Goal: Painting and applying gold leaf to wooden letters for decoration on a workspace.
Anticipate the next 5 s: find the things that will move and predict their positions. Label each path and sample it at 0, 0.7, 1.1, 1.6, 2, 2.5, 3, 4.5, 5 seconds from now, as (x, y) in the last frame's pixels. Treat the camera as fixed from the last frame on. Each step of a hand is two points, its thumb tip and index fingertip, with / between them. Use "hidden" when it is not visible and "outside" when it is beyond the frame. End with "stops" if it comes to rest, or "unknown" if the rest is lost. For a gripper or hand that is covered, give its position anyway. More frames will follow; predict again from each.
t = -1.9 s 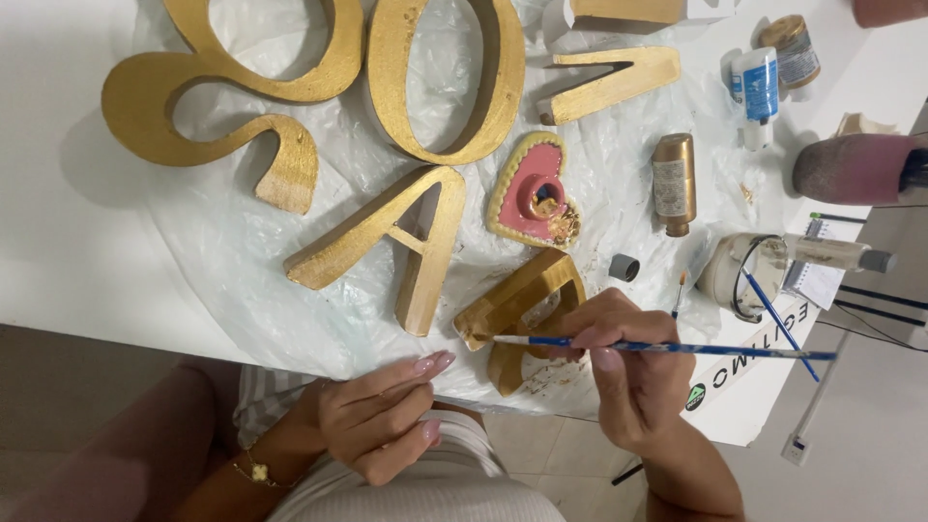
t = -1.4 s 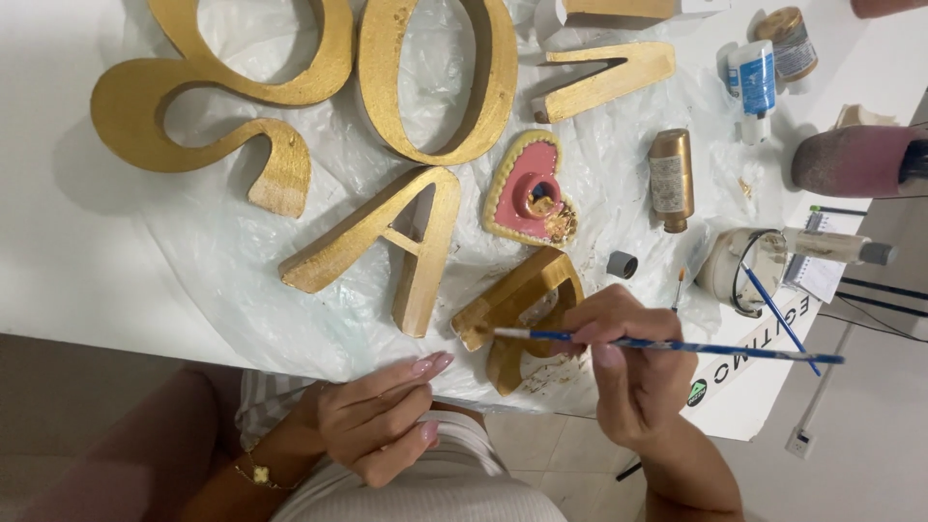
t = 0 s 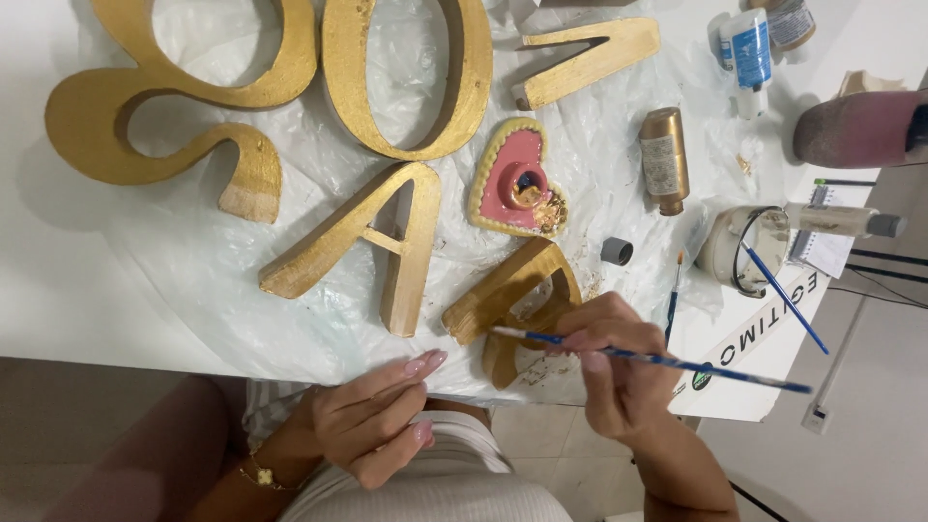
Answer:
blue flat paintbrush with worn handle: (645, 357) (634, 374) (644, 355) (491, 425) (510, 427) (498, 418) (529, 423) (658, 341) (634, 337)
left hand: (428, 443)/(415, 436) (426, 442)/(413, 436) (425, 443)/(414, 435) (418, 424)/(409, 439) (425, 441)/(408, 439) (422, 423)/(408, 438) (424, 438)/(411, 439) (428, 439)/(419, 435) (436, 438)/(424, 432)
right hand: (594, 344)/(583, 340) (580, 365)/(567, 363) (590, 343)/(578, 345) (506, 460)/(511, 456) (523, 462)/(539, 459) (502, 459)/(523, 451) (546, 459)/(559, 452) (605, 326)/(592, 323) (584, 334)/(566, 328)

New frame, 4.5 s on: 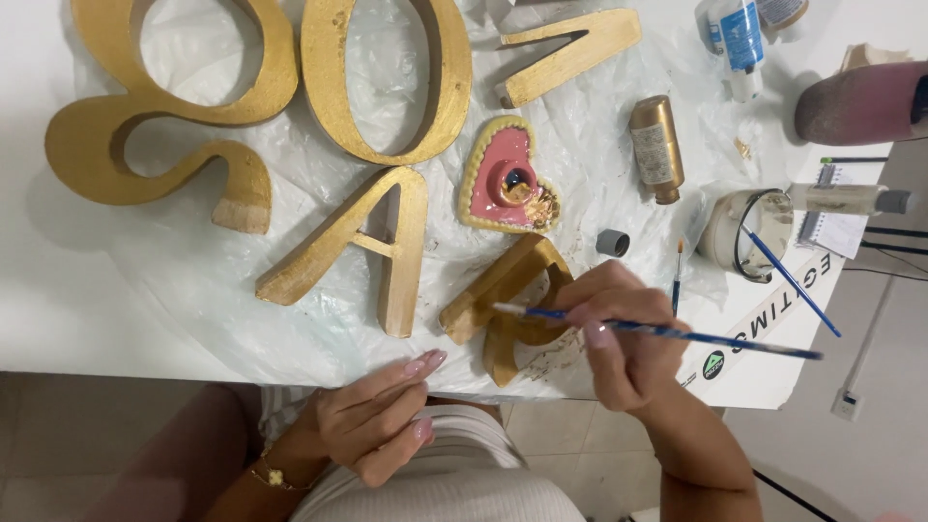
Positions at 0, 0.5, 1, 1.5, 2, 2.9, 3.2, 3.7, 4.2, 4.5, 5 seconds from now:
blue flat paintbrush with worn handle: (648, 329) (623, 326) (791, 372) (709, 366) (720, 397) (709, 419) (694, 421) (716, 420) (708, 432) (711, 444) (812, 209)
gold wooden letter R: (510, 294) (510, 294) (510, 294) (510, 294) (510, 294) (503, 295) (509, 298) (524, 338) (524, 338) (530, 342) (566, 354)
left hand: (426, 435)/(416, 432) (434, 434)/(422, 429) (449, 423)/(436, 428) (455, 379)/(445, 406) (470, 343)/(436, 351) (507, 374)/(493, 365) (491, 390)/(450, 397) (453, 401)/(424, 426) (477, 378)/(436, 379) (477, 377)/(448, 390) (494, 373)/(470, 392)
right hand: (594, 317)/(582, 314) (572, 325)/(555, 320) (766, 342)/(759, 341) (690, 350)/(683, 334) (715, 391)/(705, 383) (708, 421)/(683, 396) (692, 429)/(676, 407) (717, 422)/(710, 405) (705, 427)/(690, 411) (710, 441)/(693, 421) (750, 217)/(798, 184)

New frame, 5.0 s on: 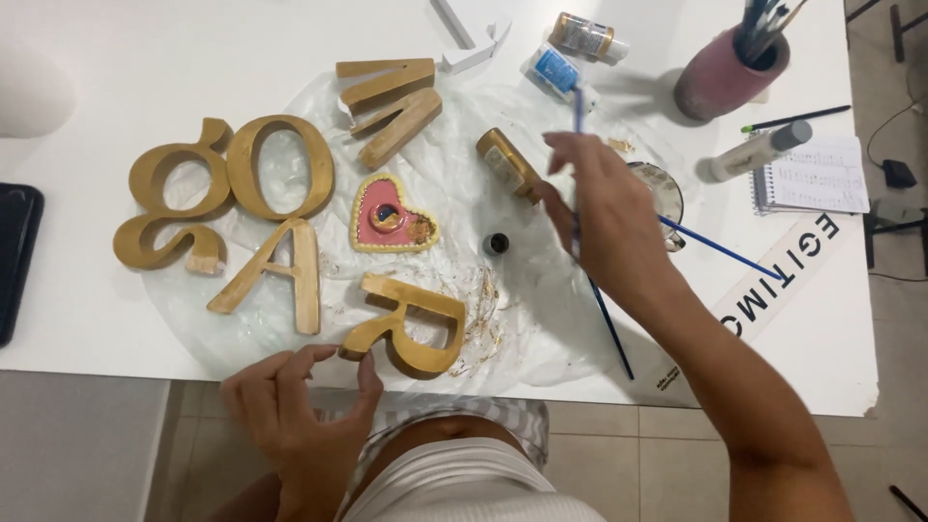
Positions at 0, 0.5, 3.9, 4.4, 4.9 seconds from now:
gold wooden letter R: (409, 320) (417, 148) (531, 141) stops
gold paint bottle: (509, 164) (540, 191) (543, 279) stops
left hand: (360, 346)/(325, 352) (390, 150)/(331, 131) (243, 392)/(234, 366) (245, 390)/(229, 368) (259, 306)/(178, 292)
right hand: (536, 183)/(547, 146) (550, 211)/(552, 181) unknown

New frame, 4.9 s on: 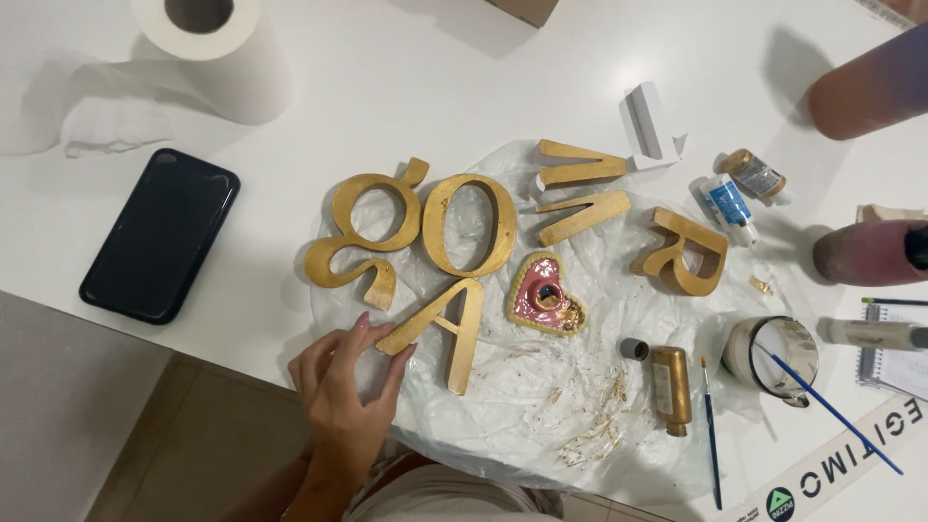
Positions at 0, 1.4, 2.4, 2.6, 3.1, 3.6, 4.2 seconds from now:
blue flat paintbrush with worn handle: hidden (514, 424) (664, 198) (594, 356) (736, 374) (673, 336) (666, 323)
gold wooden letter A: (444, 326) (440, 357) (402, 334) stops
gold wooden letter V: (584, 215) (584, 215) (603, 228) (555, 380) (536, 394) stops
left hand: (410, 344)/(363, 323) (428, 409)/(382, 436) (379, 381)/(329, 356) (400, 412)/(374, 377) (522, 444)/(494, 414) (517, 434)/(486, 409) (517, 435)/(485, 411)
right hand: outside (470, 511)/(462, 407) (556, 256)/(625, 220) (497, 419)/(568, 356) (713, 355)/(672, 322) (641, 326)/(632, 321) (637, 315)/(638, 320)

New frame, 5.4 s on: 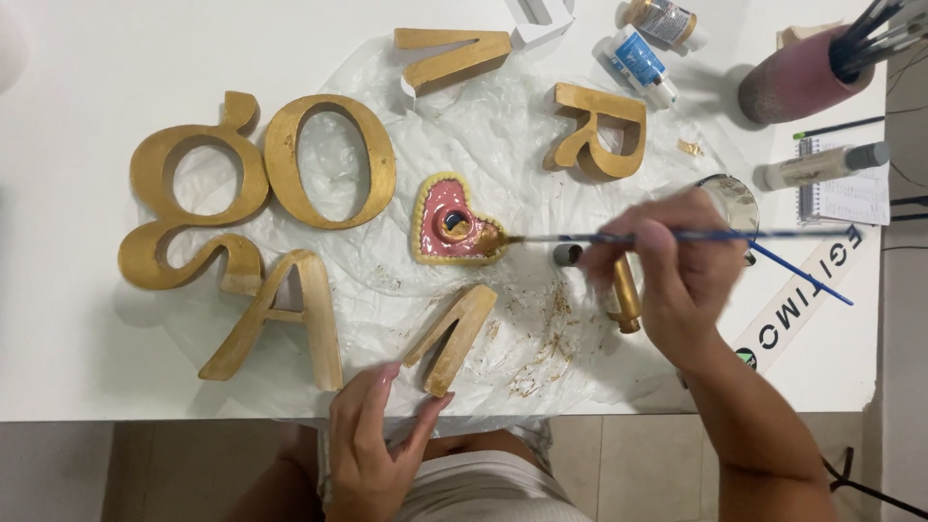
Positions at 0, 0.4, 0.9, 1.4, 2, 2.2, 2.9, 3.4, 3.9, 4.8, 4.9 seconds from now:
blue flat paintbrush with worn handle: (674, 236) (676, 350) (635, 358) (591, 437) (580, 445) (585, 434) (632, 355) (590, 454) (599, 454) (613, 443) (611, 436)
gold wooden letter V: (454, 336) (478, 343) (506, 351) (499, 352) (493, 347) (491, 346) (498, 341) stops
left hand: (449, 393)/(386, 375) (449, 395)/(420, 390) (477, 398)/(443, 387) (470, 397)/(445, 378) (469, 396)/(448, 381) (466, 394)/(446, 381) (466, 395)/(446, 377) stops
right hand: (649, 220)/(624, 240) (697, 349)/(665, 346) (638, 362)/(611, 356) (594, 440)/(593, 429) (586, 447)/(576, 435) (589, 435)/(577, 418) (604, 359)/(592, 351) (571, 450)/(542, 415) (579, 445)/(563, 430) (595, 428)/(576, 417) (591, 424)/(578, 411)

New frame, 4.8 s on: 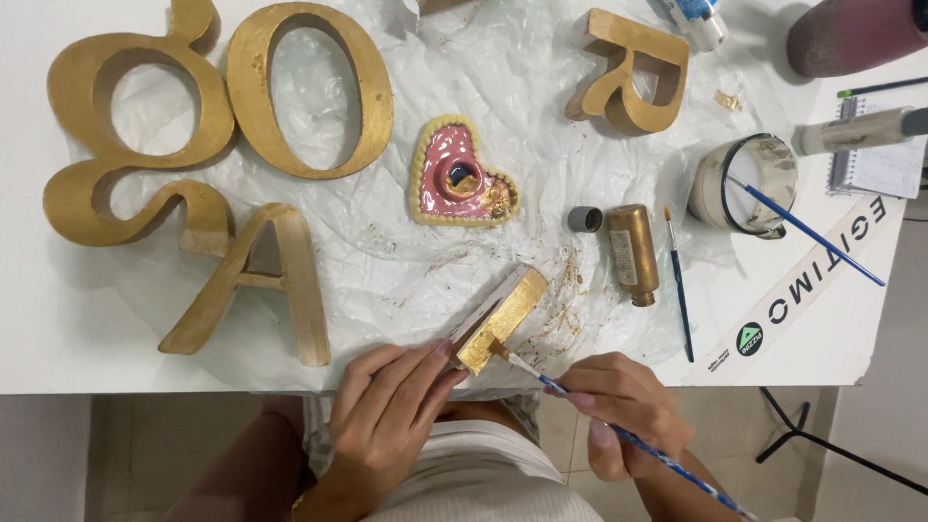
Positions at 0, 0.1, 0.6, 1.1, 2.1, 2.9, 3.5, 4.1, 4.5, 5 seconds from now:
blue flat paintbrush with worn handle: (621, 431) (619, 424) (630, 411) (632, 399) (647, 364) (597, 441) (600, 438) (617, 432) (628, 423) (632, 416)
right hand: (602, 414)/(582, 401) (598, 409)/(584, 394) (603, 393)/(589, 379) (608, 381)/(593, 368) (622, 348)/(611, 335) (576, 427)/(549, 407) (571, 421)/(546, 401) (591, 415)/(572, 398) (593, 402)/(581, 392) (603, 393)/(587, 380)

